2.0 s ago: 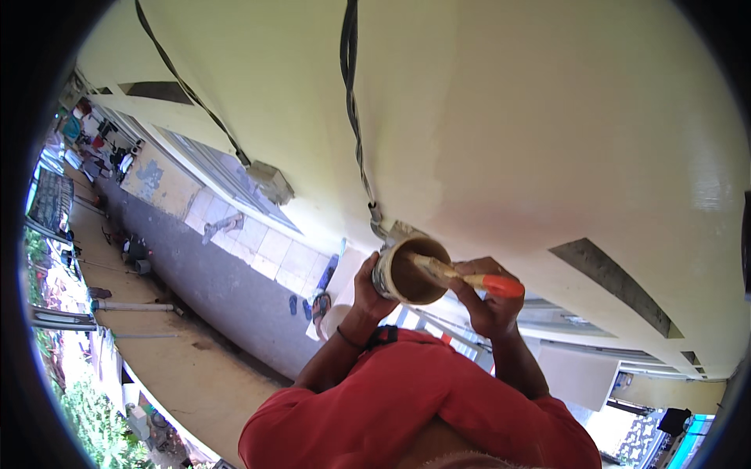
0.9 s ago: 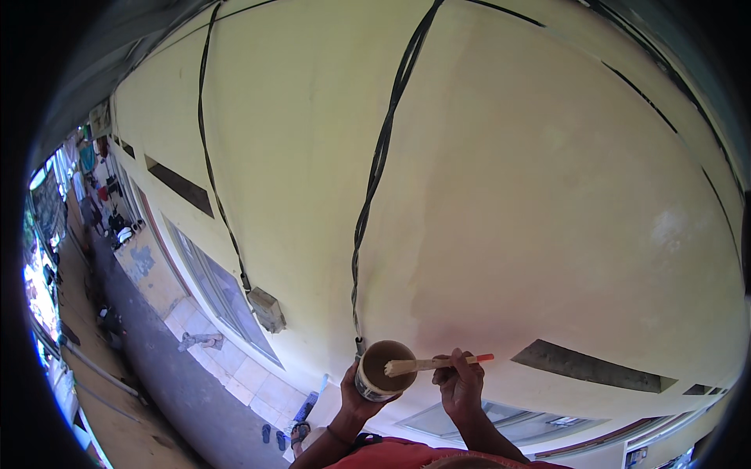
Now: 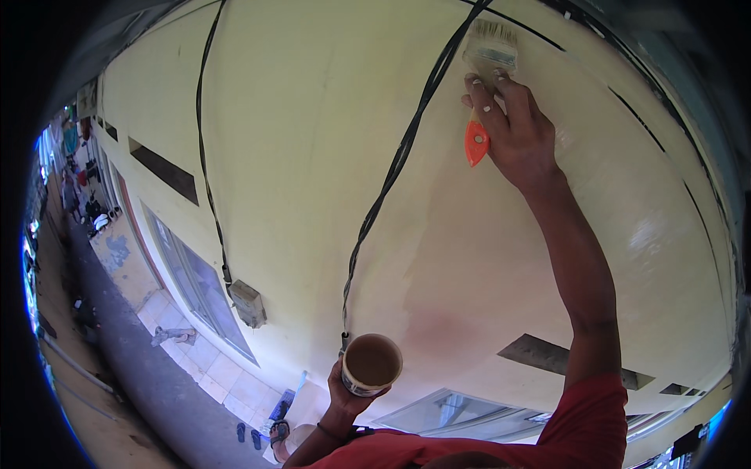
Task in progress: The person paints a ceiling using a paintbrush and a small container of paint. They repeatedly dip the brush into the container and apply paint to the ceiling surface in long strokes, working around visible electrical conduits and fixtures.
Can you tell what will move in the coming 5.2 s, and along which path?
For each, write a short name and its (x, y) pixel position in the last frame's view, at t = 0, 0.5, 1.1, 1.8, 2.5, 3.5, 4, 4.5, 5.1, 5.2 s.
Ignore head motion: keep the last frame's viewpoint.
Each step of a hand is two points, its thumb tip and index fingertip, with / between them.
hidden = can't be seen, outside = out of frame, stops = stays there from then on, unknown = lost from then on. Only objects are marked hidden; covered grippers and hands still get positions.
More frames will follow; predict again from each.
paintbrush with orange-tipped handle: (485, 88) (485, 44) (402, 268) (525, 57) (515, 71) (439, 204) (390, 308) (470, 213) (387, 344) (400, 313)
small round paint container: (371, 365) (365, 363) (364, 366) (352, 372) (352, 371) (351, 371) (321, 385) (318, 383) (309, 389) (310, 388)
left hand: (339, 358)/(365, 346) (335, 357)/(358, 345) (333, 359)/(357, 348) (321, 365)/(344, 354) (323, 364)/(347, 353) (320, 364)/(344, 353) (294, 383)/(315, 367) (291, 376)/(313, 365) (281, 385)/(301, 371) (283, 383)/(305, 370)
right hand: (473, 98)/(472, 76) (470, 46)/(472, 25) (400, 289)/(398, 274) (490, 64)/(495, 55) (513, 79)/(504, 64) (437, 225)/(437, 211) (391, 317)/(387, 308) (459, 211)/(452, 203) (387, 356)/(386, 347) (403, 317)/(398, 314)

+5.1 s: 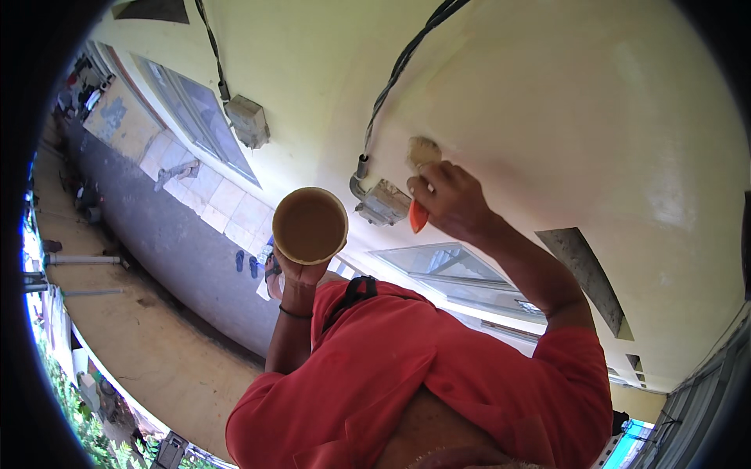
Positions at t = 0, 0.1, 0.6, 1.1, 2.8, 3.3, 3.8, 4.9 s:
paintbrush with orange-tipped handle: (421, 182) (451, 147) (514, 18) (386, 167) hidden (549, 108) hidden hidden
small round paint container: (310, 226) (312, 225) (325, 225) (299, 226) (325, 215) (337, 213) (338, 209) (354, 206)
left hand: (277, 222)/(304, 203) (280, 220)/(308, 201) (289, 218)/(317, 201) (264, 225)/(287, 205) (297, 205)/(332, 190) (312, 199)/(341, 190) (316, 194)/(347, 184) (330, 190)/(363, 183)
right hand: (418, 198)/(419, 187) (453, 153)/(449, 147) (524, 0)/outside (383, 179)/(382, 171) unknown

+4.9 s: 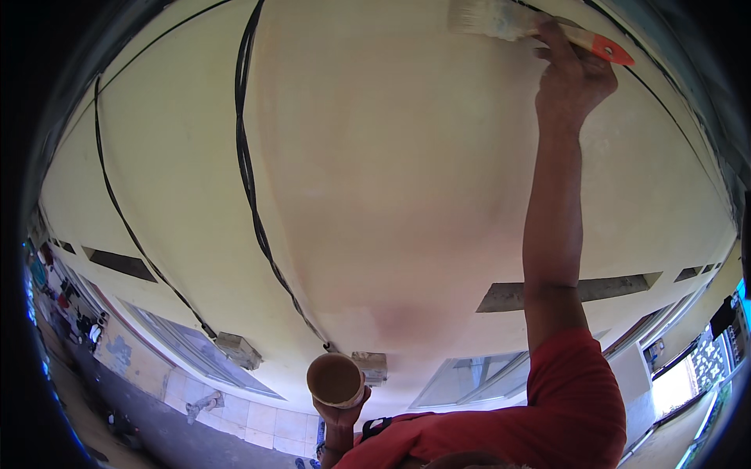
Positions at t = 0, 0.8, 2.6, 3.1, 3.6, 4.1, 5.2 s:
paintbrush with orange-tipped handle: (546, 28) (394, 258) (396, 79) (391, 358) (459, 392) (447, 412) (393, 402)
small round paint container: (336, 381) (339, 382) (331, 393) (322, 413) (353, 396) (384, 404) (356, 428)
left hand: (313, 378)/(333, 363) (316, 380)/(337, 366) (301, 393)/(319, 377) (303, 403)/(322, 385) (342, 379)/(370, 365) (377, 382)/(413, 379) (360, 405)/(384, 395)
right hand: (542, 20)/(556, 15) (404, 260)/(403, 261) (365, 131)/(346, 129) (399, 369)/(400, 365) (472, 383)/(466, 386) (458, 423)/(452, 419) (398, 416)/(400, 405)

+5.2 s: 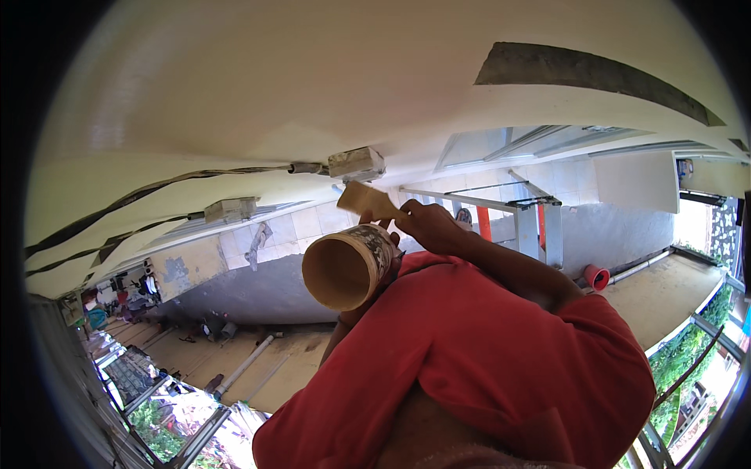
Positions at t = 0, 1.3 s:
paintbrush with orange-tipped handle: (390, 211) (454, 162)
small round paint container: (347, 269) (347, 248)
left hand: (344, 237)/(373, 212) (341, 219)/(374, 192)
right hand: (398, 230)/(399, 212) (444, 168)/(451, 165)

